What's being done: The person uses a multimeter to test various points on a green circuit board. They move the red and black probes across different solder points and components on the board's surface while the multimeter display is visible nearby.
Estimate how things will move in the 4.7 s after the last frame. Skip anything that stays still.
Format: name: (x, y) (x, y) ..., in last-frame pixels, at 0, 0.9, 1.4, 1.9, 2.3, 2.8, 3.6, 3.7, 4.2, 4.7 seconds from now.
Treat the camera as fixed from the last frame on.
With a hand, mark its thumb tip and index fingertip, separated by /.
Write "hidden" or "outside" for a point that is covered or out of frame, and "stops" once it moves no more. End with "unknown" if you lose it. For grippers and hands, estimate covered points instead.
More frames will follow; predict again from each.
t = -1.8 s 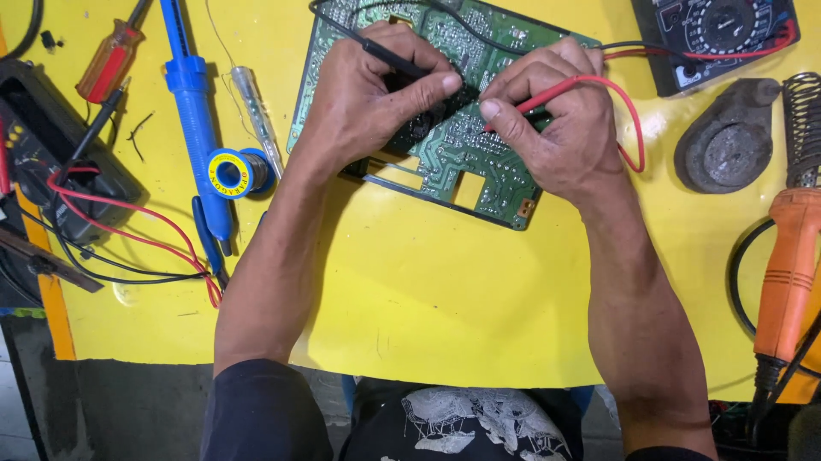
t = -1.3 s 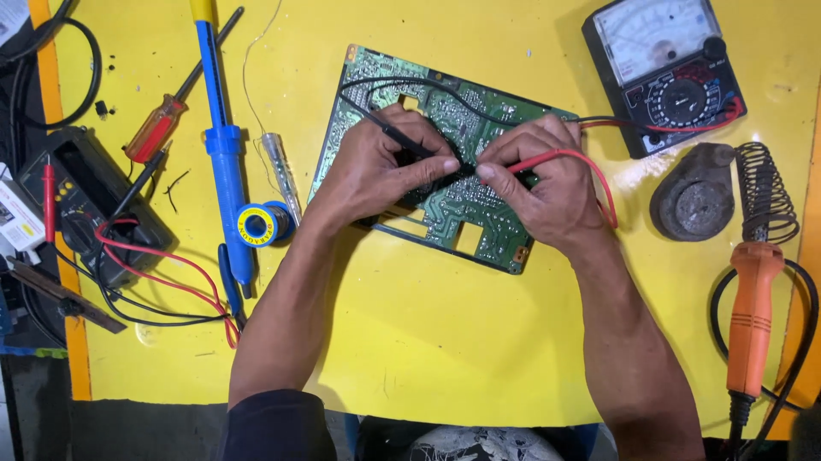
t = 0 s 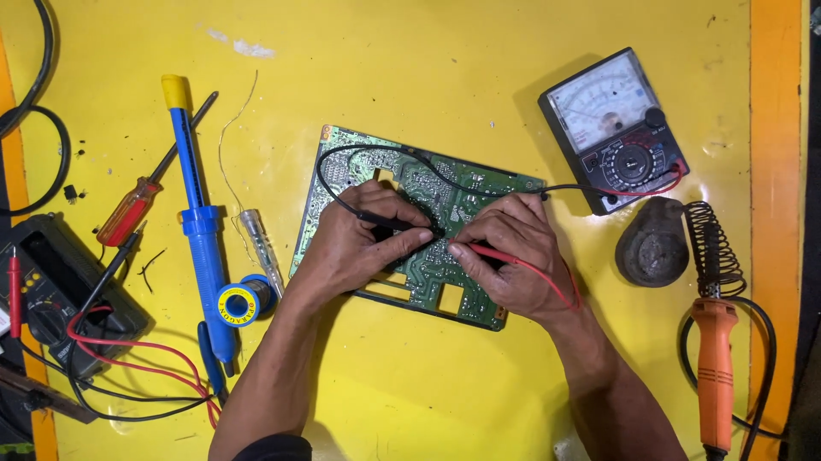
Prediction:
red multimeter probe: (485, 251) (469, 230) (469, 234) (469, 232) (470, 223) (463, 221) (465, 220) (462, 224) (467, 218) (469, 215)
black multimeter probe: (391, 224) (380, 208) stops
left hand: (431, 234)/(428, 228) (420, 203)/(417, 197) (423, 203)/(422, 195) (416, 202)/(417, 191) (414, 200)/(414, 184) stops
right hand: (450, 244)/(458, 242) (456, 227)/(452, 214) (455, 230)/(453, 217) (455, 231)/(450, 214) (460, 222)/(456, 209) (456, 223)/(449, 204) (457, 224)/(450, 207) (453, 228)/(446, 209) (460, 222)/(453, 203) (460, 220)/(457, 200)

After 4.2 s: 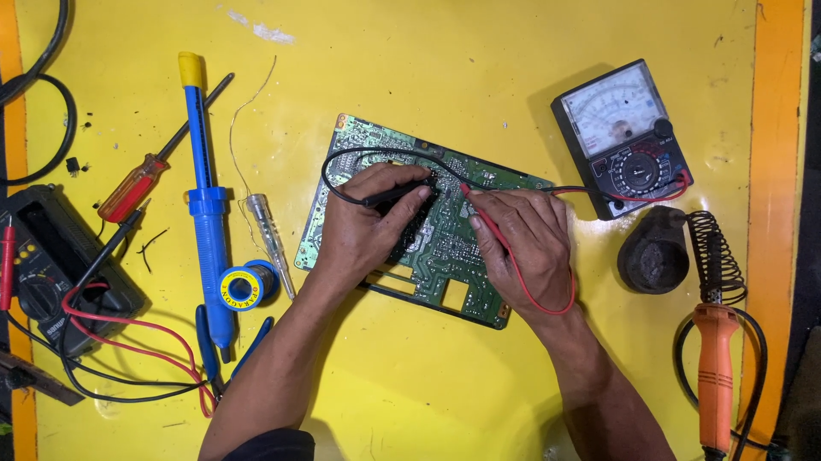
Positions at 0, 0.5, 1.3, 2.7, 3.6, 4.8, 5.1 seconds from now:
black multimeter probe: (393, 193) (394, 195) (400, 199) (407, 204) (412, 211) (452, 206) (456, 207)
left hand: (429, 188)/(430, 173) (429, 191)/(432, 174) (436, 194)/(438, 174) (439, 205)/(444, 189) (451, 213)/(452, 199) (463, 456)/(464, 434) (486, 440)/(465, 428)
right hand: (474, 216)/(468, 196) (474, 214)/(472, 194) (468, 220)/(465, 200) (478, 221)/(473, 213) (488, 221)/(468, 206) (460, 226)/(470, 218) (463, 223)/(471, 218)

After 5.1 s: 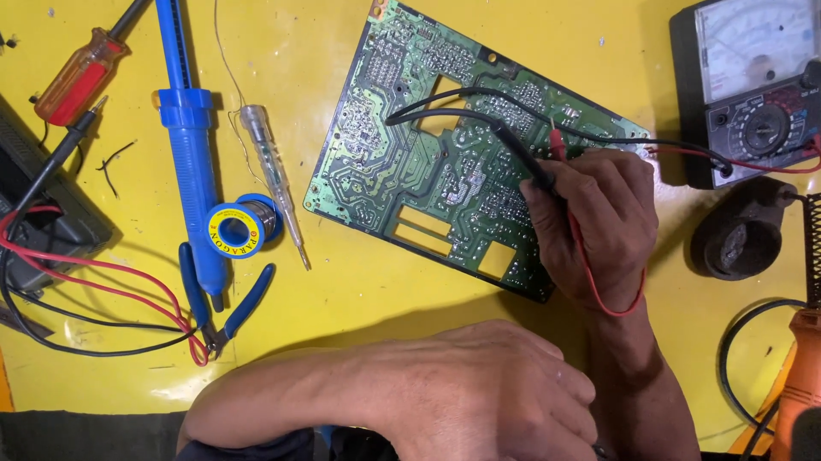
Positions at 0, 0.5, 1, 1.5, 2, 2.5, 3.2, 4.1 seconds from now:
green circuit board: (472, 156) (472, 156) (482, 171) (482, 166) (479, 205) (477, 202) (511, 114) (542, 79)
red multimeter probe: (559, 156) (550, 171) (643, 136) (667, 122) (641, 125) (560, 170) (596, 137) (577, 222)
black multimeter probe: (523, 156) (484, 164) (405, 106) (401, 95) (436, 118) (412, 96) (366, 76) (459, 172)
left hand: outside/(528, 450) (537, 191)/(531, 154) (465, 105)/(479, 82) (451, 93)/(453, 63) (485, 137)/(485, 120) (463, 109)/(466, 106) (416, 78)/(430, 82) (501, 190)/(503, 178)
right hand: (530, 179)/(541, 174) (529, 204)/(535, 195) (586, 157)/(603, 146) (592, 161)/(631, 116) (581, 175)/(599, 127) (506, 295)/(533, 185) (564, 192)/(570, 143) (539, 214)/(539, 208)

